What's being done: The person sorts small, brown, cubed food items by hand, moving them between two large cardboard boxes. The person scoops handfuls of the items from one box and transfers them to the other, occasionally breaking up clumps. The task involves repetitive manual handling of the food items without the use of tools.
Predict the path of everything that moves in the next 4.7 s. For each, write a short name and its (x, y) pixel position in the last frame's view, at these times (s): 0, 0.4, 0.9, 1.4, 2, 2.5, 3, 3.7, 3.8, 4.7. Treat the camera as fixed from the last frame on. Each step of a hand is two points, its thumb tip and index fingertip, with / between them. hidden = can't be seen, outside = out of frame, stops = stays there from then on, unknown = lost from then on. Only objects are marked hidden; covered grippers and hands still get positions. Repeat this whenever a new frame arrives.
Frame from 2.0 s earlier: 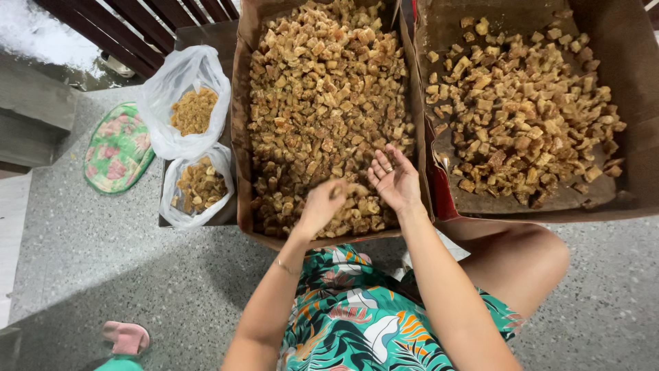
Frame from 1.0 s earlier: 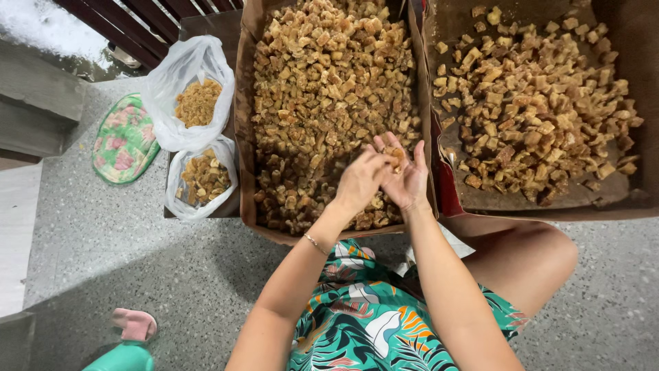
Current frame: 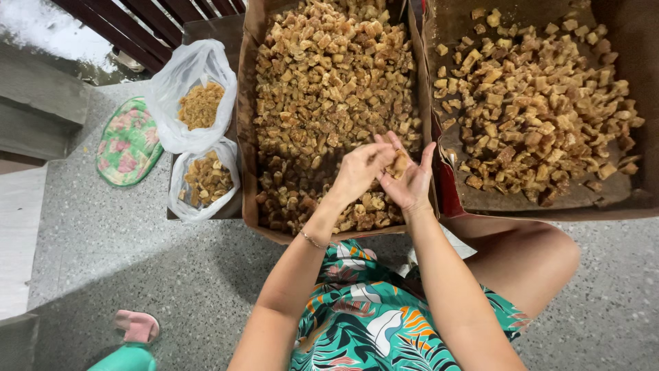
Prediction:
handful of brown food cubes: (397, 165) (400, 164) (377, 168) (377, 171) (381, 175) (379, 167) (384, 166) (388, 168) (407, 164) hidden
clump of brown food cubes: hidden hidden hidden hidden hidden hidden hidden (380, 147) (379, 149) (371, 162)
left hand: (387, 154)/(386, 147) (350, 143)/(363, 138) (361, 145)/(376, 136) (374, 161)/(374, 142) (374, 164)/(365, 151) (353, 155)/(359, 148) (378, 148)/(378, 138) (373, 155)/(373, 145) (371, 155)/(372, 144) (361, 155)/(364, 158)
right hand: (438, 143)/(388, 132) (418, 142)/(404, 142) (390, 151)/(376, 150) (383, 156)/(379, 155) (388, 156)/(384, 156) (390, 151)/(374, 151) (397, 151)/(382, 144) (411, 142)/(386, 137) (433, 139)/(414, 135) (383, 156)/(377, 160)

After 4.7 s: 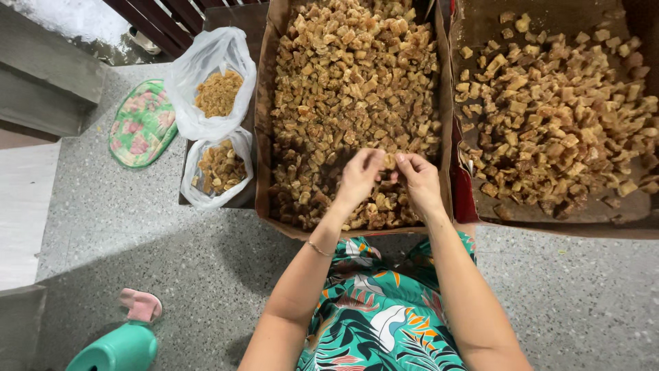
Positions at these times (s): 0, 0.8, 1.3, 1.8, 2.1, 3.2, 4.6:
clump of brown food cubes: (388, 162) (392, 157) (390, 165) (568, 136) hidden hidden hidden
handful of brown food cubes: hidden hidden hidden hidden hidden (401, 161) (417, 161)
left hand: (378, 154)/(381, 157) (387, 154)/(390, 156) (385, 161)/(388, 168) (382, 205)/(379, 178) (386, 202)/(392, 194) (390, 172)/(395, 157) (353, 167)/(360, 162)
right hand: (401, 157)/(394, 160) (399, 153)/(391, 172) (395, 161)/(384, 173) (561, 127)/(565, 122) (511, 126)/(515, 124) (436, 139)/(396, 136) (433, 140)/(419, 139)

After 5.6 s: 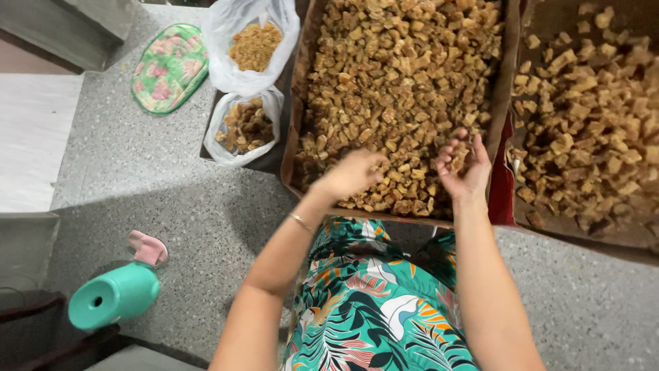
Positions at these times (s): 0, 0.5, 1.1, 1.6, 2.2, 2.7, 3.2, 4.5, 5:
handful of brown food cubes: (460, 155) (458, 156) (457, 153) (456, 154) (458, 155) (456, 156) (455, 155) (445, 156) (450, 153)
left hand: (384, 177)/(389, 161) (373, 187)/(380, 172) (328, 144)/(328, 141) (236, 118)/(228, 112) (338, 133)/(341, 129) (329, 149)/(331, 136) (211, 125)/(198, 121) (455, 135)/(461, 127) (422, 120)/(432, 121)

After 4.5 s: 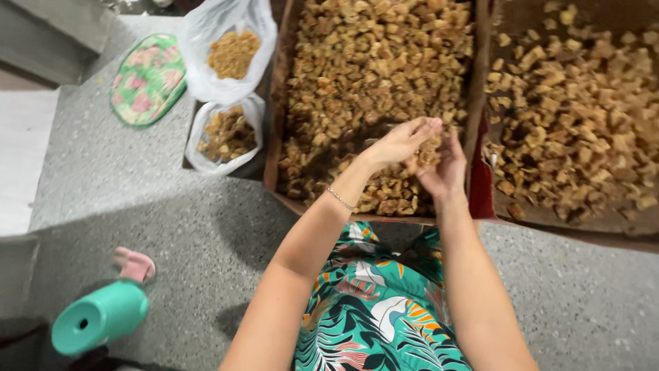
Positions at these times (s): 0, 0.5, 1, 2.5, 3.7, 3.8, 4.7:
left hand: (436, 131)/(442, 123) (403, 118)/(414, 118) (432, 121)/(446, 121) (371, 153)/(379, 144) (420, 124)/(427, 118) (425, 131)/(428, 122) (406, 123)/(413, 107)
right hand: (455, 131)/(436, 127) (462, 130)/(436, 124) (463, 129)/(428, 128) (475, 133)/(450, 119) (459, 135)/(432, 122) (458, 141)/(432, 127) (465, 139)/(441, 118)

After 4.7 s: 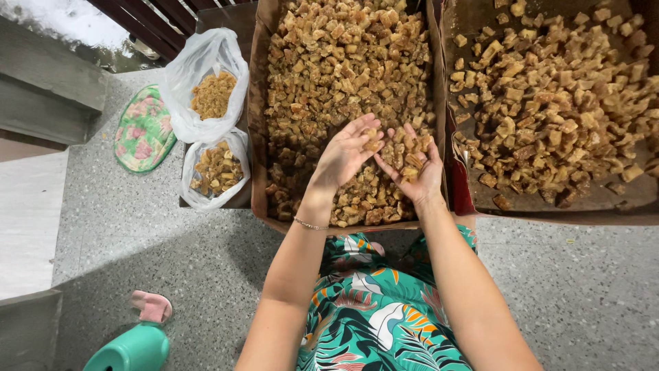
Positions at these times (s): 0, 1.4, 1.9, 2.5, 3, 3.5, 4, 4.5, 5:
handful of brown food cubes: (406, 154) (413, 152) (558, 73) hidden hidden hidden hidden hidden hidden
handful of brown food cubes: hidden hidden hidden hidden (393, 164) (394, 164) (414, 160) (410, 156) (394, 166)
left hand: (368, 133)/(374, 117) (371, 190)/(354, 158) (368, 195)/(358, 166) (362, 200)/(350, 171) (390, 156)/(393, 137) (362, 120)/(383, 111) (369, 140)/(367, 126) (368, 157)/(367, 143) (376, 162)/(368, 136)
right hand: (431, 138)/(405, 123) (437, 135)/(414, 123) (627, 58)/(578, 49) (417, 135)/(408, 135) (410, 137)/(386, 138) (417, 134)/(382, 133) (420, 143)/(416, 134) (419, 154)/(413, 128) (399, 146)/(388, 146)

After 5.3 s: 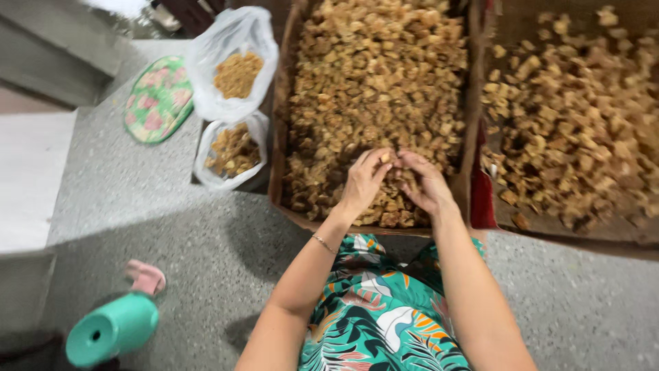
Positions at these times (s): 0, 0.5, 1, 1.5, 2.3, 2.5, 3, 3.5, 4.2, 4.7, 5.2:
handful of brown food cubes: (408, 177) (434, 166) (437, 165) (431, 164) (425, 164) (422, 163) (424, 167) (419, 172) (427, 164) (601, 145) hidden
pale brown food cube: (385, 158) (217, 143) hidden hidden hidden hidden hidden hidden hidden hidden hidden
left hand: (388, 165)/(387, 149) (227, 140)/(210, 133) (347, 141)/(338, 119) (367, 194)/(363, 175) (407, 132)/(414, 130) (414, 122)/(429, 123) (418, 150)/(420, 129) (410, 156)/(425, 133) (395, 142)/(401, 124) (374, 159)/(375, 146) (383, 153)/(384, 141)
right hand: (412, 157)/(404, 151) (440, 160)/(436, 139) (455, 149)/(440, 146) (450, 149)/(438, 144) (455, 144)/(425, 133) (450, 146)/(417, 135) (443, 149)/(425, 140) (428, 151)/(419, 145) (445, 147)/(432, 137) (643, 123)/(627, 123) (522, 126)/(535, 116)

